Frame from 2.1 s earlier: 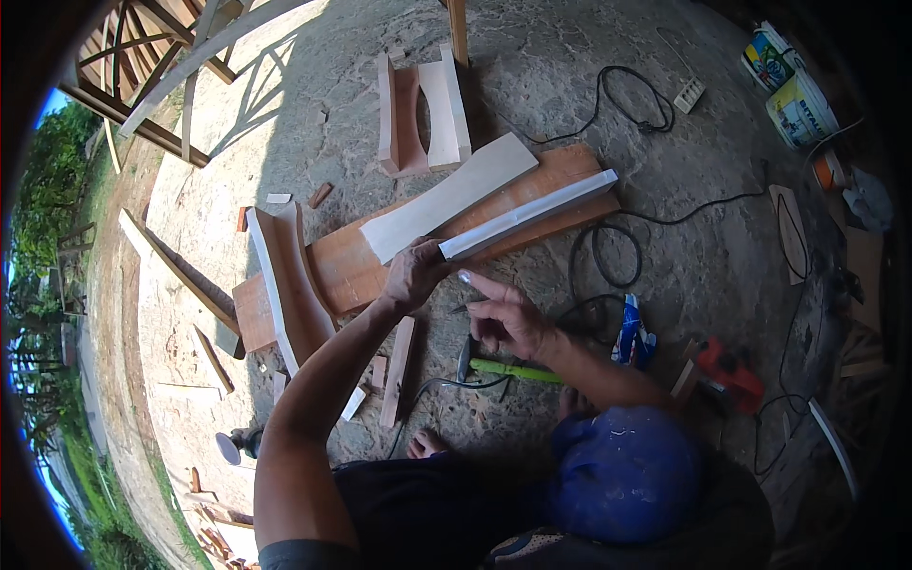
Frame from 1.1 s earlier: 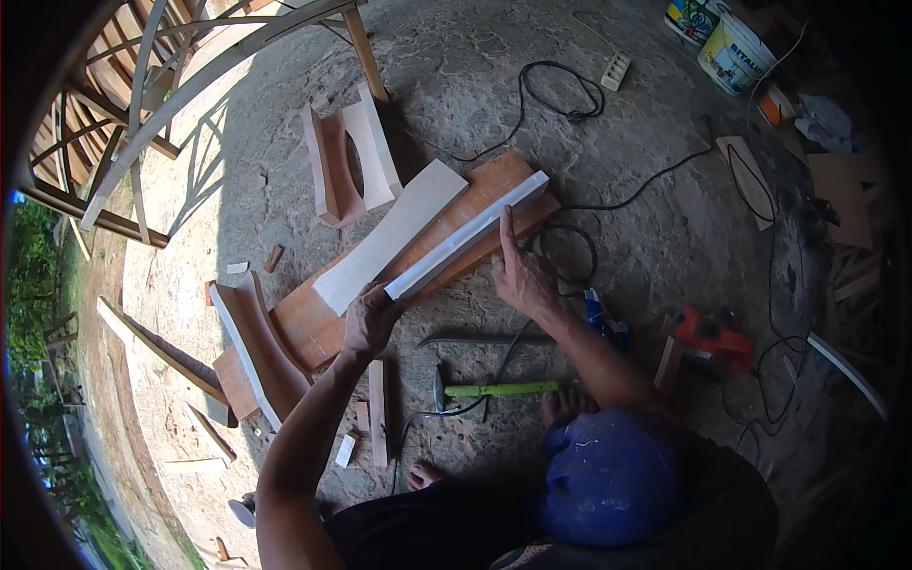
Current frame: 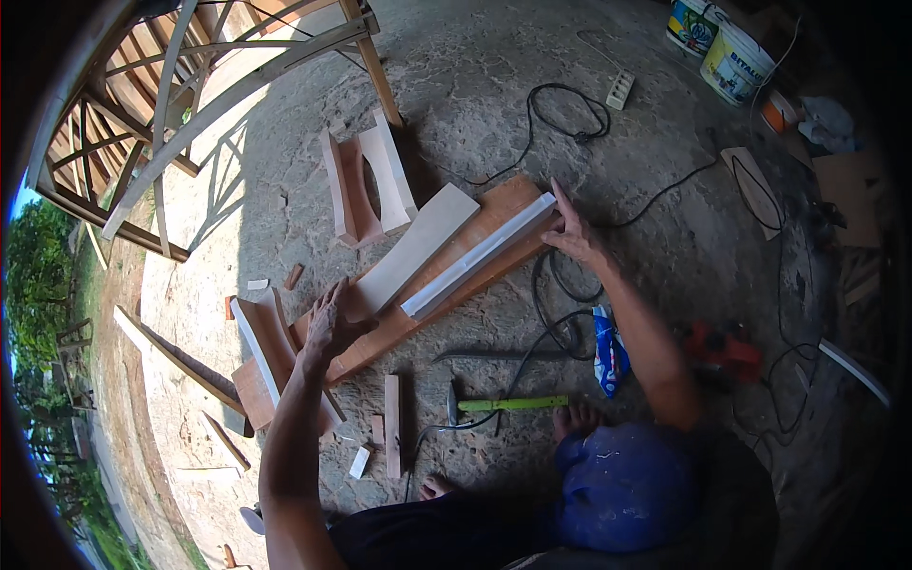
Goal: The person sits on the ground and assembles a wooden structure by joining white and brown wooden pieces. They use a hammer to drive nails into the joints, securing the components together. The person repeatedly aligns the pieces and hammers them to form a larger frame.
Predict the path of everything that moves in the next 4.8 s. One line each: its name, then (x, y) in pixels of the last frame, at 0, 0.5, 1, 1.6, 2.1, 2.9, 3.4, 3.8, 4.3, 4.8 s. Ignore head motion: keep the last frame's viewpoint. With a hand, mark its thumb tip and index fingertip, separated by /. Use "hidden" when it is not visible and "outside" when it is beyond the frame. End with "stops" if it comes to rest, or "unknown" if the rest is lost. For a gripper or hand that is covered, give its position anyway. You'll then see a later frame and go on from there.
pale curved wooden board with glued edge: (480, 258) (483, 257) (489, 265) (554, 287) (598, 151) (518, 203) (526, 190) (509, 201) (442, 217) (399, 252)
pale flat wooden board with concave side: (406, 256) (401, 263) (403, 259) (413, 265) (411, 280) (415, 296) (418, 287) (415, 286) (415, 303) (415, 303)
left hand: (374, 327)/(342, 279) (381, 321)/(350, 282) (398, 305)/(370, 263) (401, 312)/(379, 283) (375, 306)/(379, 281) (408, 286)/(425, 263) (455, 297)/(409, 262) (428, 293)/(405, 271) (446, 265)/(455, 267) (402, 229)/(402, 249)
right hand: (545, 236)/(557, 180) (542, 230)/(553, 179) (555, 239)/(552, 189) (646, 271)/(665, 223) (677, 237)/(675, 214) (621, 248)/(626, 223) (623, 251)/(619, 234) (604, 254)/(599, 236) (554, 263)/(553, 244) (506, 300)/(510, 279)

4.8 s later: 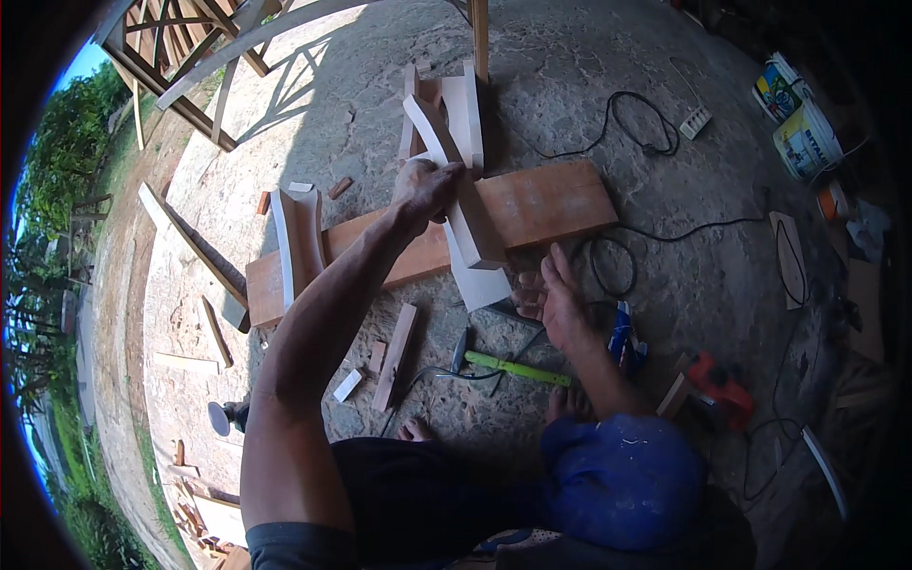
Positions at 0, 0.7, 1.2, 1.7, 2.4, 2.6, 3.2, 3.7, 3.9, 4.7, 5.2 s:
pale curved wooden board with glued edge: (456, 188) (469, 220) (473, 221) (474, 222) (478, 214) (453, 250) (447, 204) (454, 219) stops
pale flat wooden board with concave side: (459, 245) (459, 245) (459, 245) (459, 245) (464, 229) (453, 231) (439, 182) (444, 198) stops
left hand: (467, 167)/(459, 188) (474, 205)/(445, 199) (476, 204)/(448, 200) (485, 209)/(454, 205) (410, 219)/(451, 175) (402, 253)/(430, 200) (405, 225)/(409, 187) (405, 252)/(415, 213) (419, 259)/(422, 213) (360, 263)/(346, 230) (358, 257)/(344, 228)
right hand: (545, 264)/(550, 249) (507, 274)/(505, 262) (506, 259)/(503, 250) (500, 248)/(490, 240) (491, 279)/(502, 218) (508, 289)/(494, 214) (497, 193)/(470, 176) (536, 180)/(547, 140) (539, 186)/(536, 172) (537, 194)/(530, 169) (534, 191)/(521, 169)

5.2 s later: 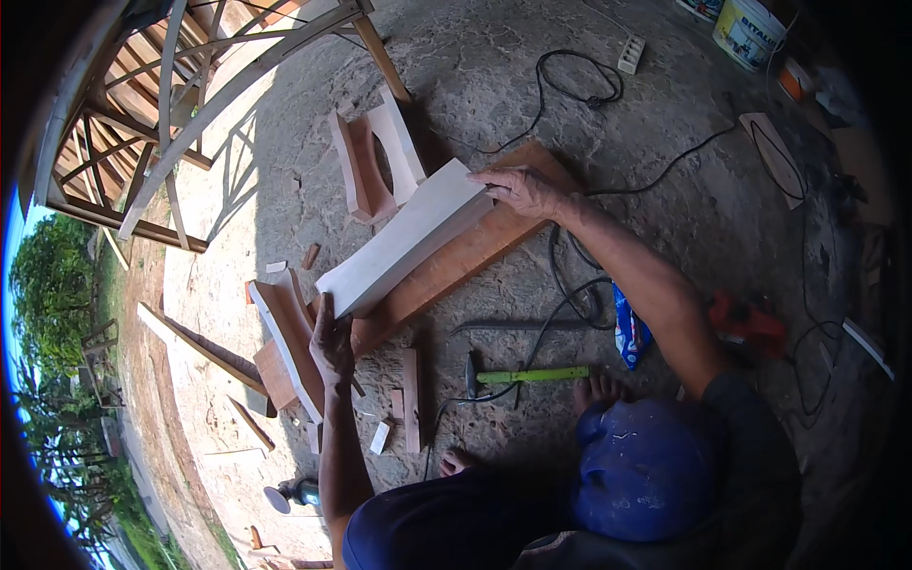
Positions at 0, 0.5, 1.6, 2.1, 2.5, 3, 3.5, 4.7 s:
left hand: (347, 318)/(325, 295) (339, 314)/(328, 299) (333, 309)/(344, 322) (335, 306)/(345, 316) (329, 306)/(353, 319) (334, 306)/(344, 321) (332, 311)/(344, 318) (341, 318)/(333, 315)
right hand: (491, 194)/(470, 177) (495, 193)/(473, 174) (480, 184)/(486, 186) (480, 185)/(491, 195) (490, 181)/(502, 179) (485, 183)/(501, 179) (479, 186)/(490, 186) (475, 191)/(484, 203)

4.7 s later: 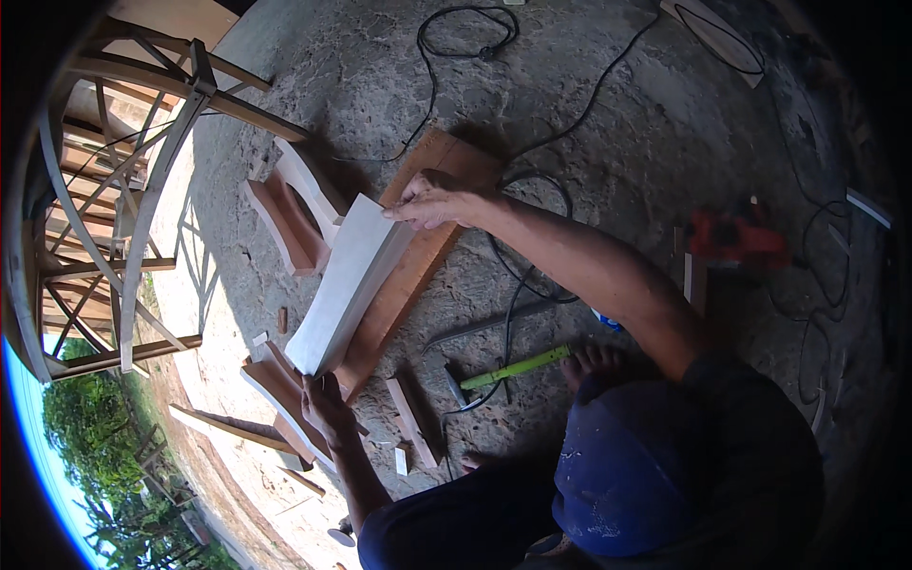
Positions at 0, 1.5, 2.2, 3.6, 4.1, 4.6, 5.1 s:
pale curved wooden board with glued edge: (365, 296) (367, 296) (350, 314) (368, 286) (374, 270) stops
pale flat wooden board with concave side: (341, 282) (365, 244) (353, 280) (345, 278) (349, 285) stops
left hand: (323, 374)/(317, 372) (449, 534)/(457, 537) (441, 516)/(443, 513) (339, 269)/(344, 261) (365, 240)/(368, 235) stops
right hand: (382, 215)/(403, 216) (428, 165)/(433, 163) (405, 207)/(425, 210) (398, 214)/(418, 214) (403, 216)/(420, 219) (400, 215)/(420, 219) (400, 213)/(421, 207)

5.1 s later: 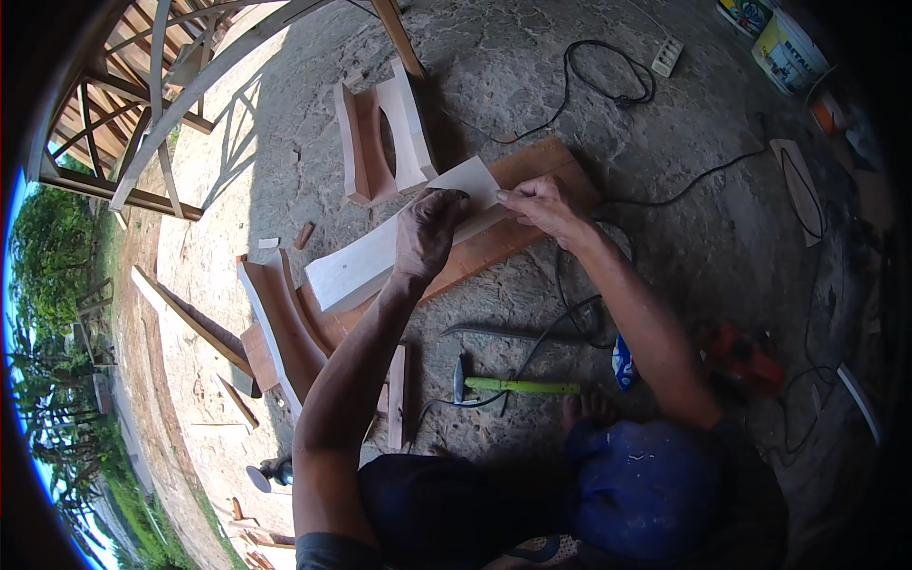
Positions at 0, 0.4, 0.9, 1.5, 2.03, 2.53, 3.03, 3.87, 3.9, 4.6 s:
pale curved wooden board with glued edge: (463, 231) (461, 234) (375, 285) stops
hammer with green handle: (512, 385) (512, 385) (512, 385) (514, 365) (523, 209) (512, 213) (504, 201) (505, 206) (505, 199) (534, 192)
right hand: (495, 195)/(509, 199) (496, 196)/(507, 202) (495, 361)/(484, 335) (513, 376)/(499, 351) (546, 248)/(523, 191) (542, 245)/(505, 187) (537, 246)/(501, 182) (533, 243)/(502, 182) (532, 241)/(502, 175) (501, 189)/(510, 202)

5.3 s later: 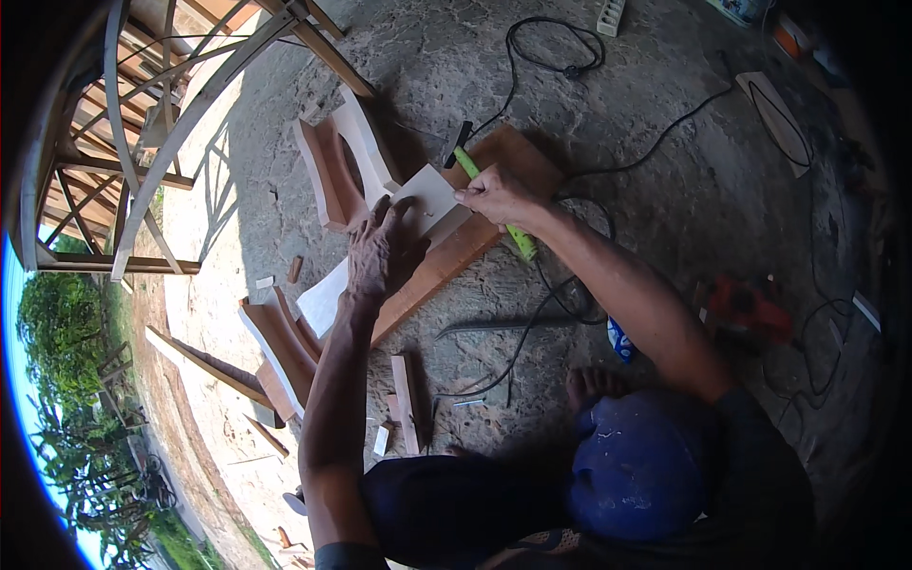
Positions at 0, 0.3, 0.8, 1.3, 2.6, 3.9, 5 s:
hammer with green handle: (490, 197) (488, 175) (465, 190) (451, 189) (508, 230) (495, 207) (448, 211)
right hand: (452, 194)/(480, 209) (468, 199)/(454, 171) (463, 213)/(438, 191) (454, 216)/(428, 196) (498, 233)/(500, 193) (498, 228)/(488, 172) (487, 230)/(449, 180)

